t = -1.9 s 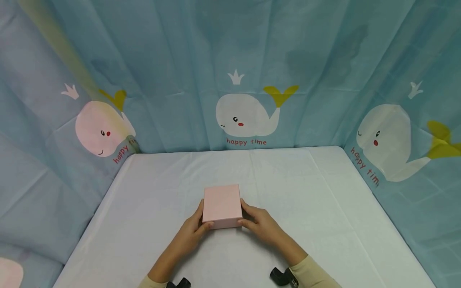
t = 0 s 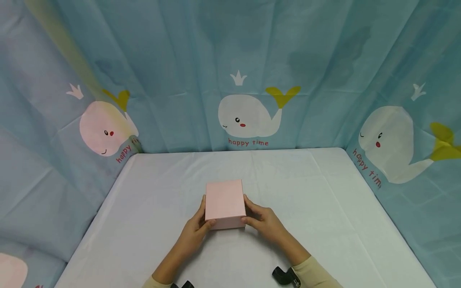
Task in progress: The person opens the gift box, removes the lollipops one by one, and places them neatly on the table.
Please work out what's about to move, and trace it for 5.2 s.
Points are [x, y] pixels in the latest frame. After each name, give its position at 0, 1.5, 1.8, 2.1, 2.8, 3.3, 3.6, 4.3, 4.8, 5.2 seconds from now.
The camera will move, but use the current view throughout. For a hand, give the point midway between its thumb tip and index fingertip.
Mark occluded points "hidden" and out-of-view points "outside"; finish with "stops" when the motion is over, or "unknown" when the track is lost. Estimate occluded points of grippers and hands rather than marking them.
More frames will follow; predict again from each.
pink square box lid: [225, 200] [223, 200] [221, 196] [219, 195] [215, 190] [217, 190] [218, 190] [213, 183] [202, 185] [180, 195]
left hand: [205, 209] [203, 210] [198, 208] [196, 206] [196, 205] [198, 205] [197, 206] [190, 200] [178, 203] [152, 209]
right hand: [238, 209] [238, 209] [235, 202] [235, 201] [237, 197] [237, 198] [235, 198] [228, 195] [217, 196] [194, 205]

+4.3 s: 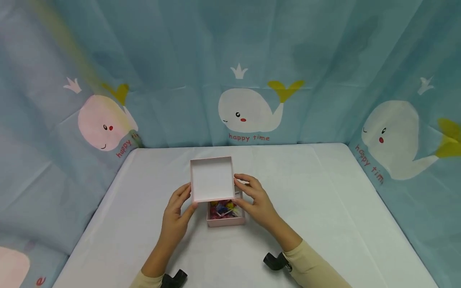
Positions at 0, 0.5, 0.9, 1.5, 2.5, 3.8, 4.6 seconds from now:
pink square box lid: [212, 179] [202, 181] [179, 191] [153, 199] [158, 208] stops
left hand: [189, 196] [177, 199] [152, 206] [124, 211] [132, 220] [132, 214] [170, 198]
right hand: [228, 191] [217, 192] [193, 201] [163, 210] [165, 218] [157, 218] [186, 198]

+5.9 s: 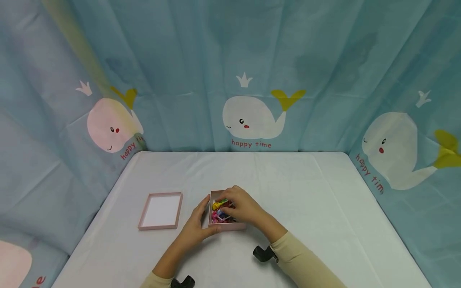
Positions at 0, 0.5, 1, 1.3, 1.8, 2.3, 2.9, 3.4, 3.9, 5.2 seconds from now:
blue lollipop with yellow stick: [222, 214] [221, 213] [220, 213] [220, 212] [222, 206] [232, 191] [258, 177] [266, 182] [266, 188] hidden
right hand: [213, 207] [212, 210] [213, 213] [213, 213] [214, 206] [225, 193] [253, 177] [261, 181] [261, 186] [240, 180]

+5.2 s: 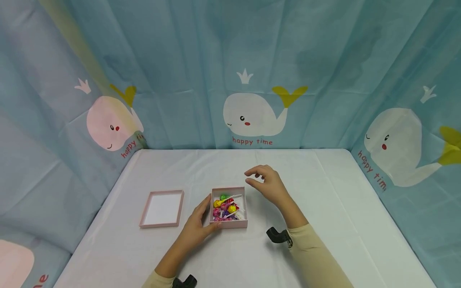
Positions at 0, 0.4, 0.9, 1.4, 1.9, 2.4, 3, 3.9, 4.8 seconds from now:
pink lollipop with white stick: [216, 212] [216, 212] [216, 212] [216, 213] [215, 214] [216, 212] [219, 196] [247, 178] [278, 173]
right hand: [241, 178] [217, 191] [210, 211] [210, 214] [210, 216] [210, 215] [213, 197] [242, 178] [273, 172]

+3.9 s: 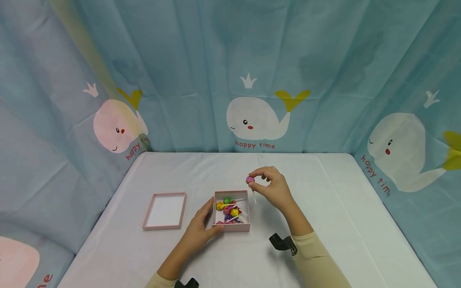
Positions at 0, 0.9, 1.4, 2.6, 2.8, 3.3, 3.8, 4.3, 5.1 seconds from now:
pink lollipop with white stick: [250, 181] [281, 176] [281, 183] [283, 187] stops
right hand: [244, 180] [276, 175] [277, 183] [279, 181] [279, 178] [266, 177] [244, 184] [223, 200] [212, 220]

